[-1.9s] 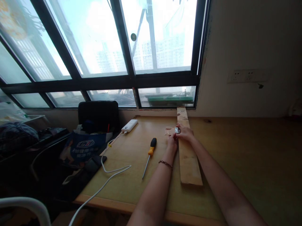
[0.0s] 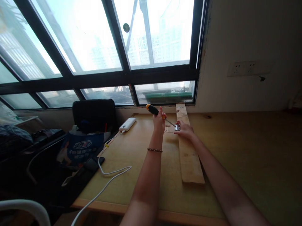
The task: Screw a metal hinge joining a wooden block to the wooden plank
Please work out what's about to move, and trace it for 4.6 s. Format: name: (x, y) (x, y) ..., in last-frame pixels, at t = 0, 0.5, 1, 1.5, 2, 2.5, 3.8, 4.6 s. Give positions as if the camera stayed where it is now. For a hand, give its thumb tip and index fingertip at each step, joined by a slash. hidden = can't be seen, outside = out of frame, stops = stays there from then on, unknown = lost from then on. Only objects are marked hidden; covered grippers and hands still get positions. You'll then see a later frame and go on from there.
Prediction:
black and yellow screwdriver: (160, 116) (160, 116) (162, 116) (169, 114) (174, 112) (171, 112) (169, 111) (172, 111)
left hand: (163, 108)/(161, 112) (162, 108)/(161, 112) (166, 109)/(163, 112) (178, 114)/(171, 112) (181, 115)/(178, 115) (179, 114)/(171, 113) (174, 115)/(172, 112) (177, 116)/(174, 112)

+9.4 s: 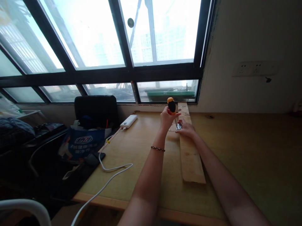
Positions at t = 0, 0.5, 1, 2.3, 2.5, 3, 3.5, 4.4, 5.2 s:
black and yellow screwdriver: (173, 111) (180, 109) (174, 110) (172, 112) (171, 111) (174, 110) stops

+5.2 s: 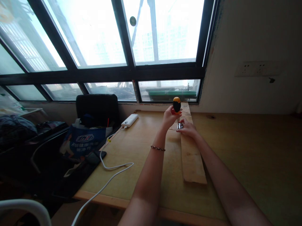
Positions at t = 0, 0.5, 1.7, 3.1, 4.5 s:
black and yellow screwdriver: (177, 110) (178, 115) (171, 107) (179, 111) (173, 109)
left hand: (183, 115)/(179, 109) (182, 120)/(182, 114) (177, 108)/(171, 106) (185, 116)/(182, 111) (179, 112)/(173, 107)
right hand: (177, 131)/(180, 123) (177, 131)/(181, 123) (181, 129)/(182, 121) (182, 128)/(183, 121) (184, 127)/(183, 121)

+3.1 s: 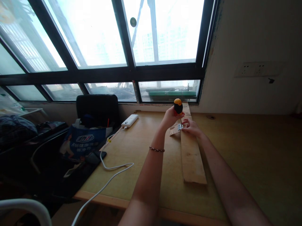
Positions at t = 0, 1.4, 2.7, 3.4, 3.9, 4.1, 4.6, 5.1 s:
black and yellow screwdriver: (179, 111) (173, 109) (222, 138) (224, 142) stops
left hand: (185, 116)/(182, 111) (179, 112)/(173, 108) (179, 142)/(182, 137) (177, 143)/(180, 142) (178, 144)/(181, 143) stops
right hand: (181, 129)/(183, 122) (184, 127)/(183, 121) (219, 144)/(221, 141) (222, 147)/(226, 147) (222, 147)/(225, 147) (221, 148)/(225, 147) (222, 146)/(225, 145) (221, 146)/(225, 144)

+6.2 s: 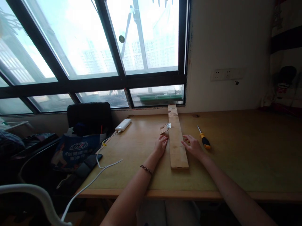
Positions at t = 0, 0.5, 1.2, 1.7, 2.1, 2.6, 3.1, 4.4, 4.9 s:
small wooden block: (164, 129) (163, 128) (165, 121) (174, 124) stops
left hand: (166, 138)/(164, 135) (162, 133)/(161, 131) (169, 130)/(166, 125) (172, 133)/(170, 127) (172, 133)/(168, 127) (172, 134)/(169, 127) (172, 133)/(170, 127) (173, 136)/(172, 135) (172, 138)/(171, 135)
right hand: (183, 142)/(183, 137) (181, 142)/(182, 136) (181, 141)/(182, 135) (181, 141)/(182, 134) (181, 140)/(183, 132) (178, 134)/(180, 126) (178, 135)/(181, 127) (181, 137)/(181, 138) (180, 137)/(180, 138)

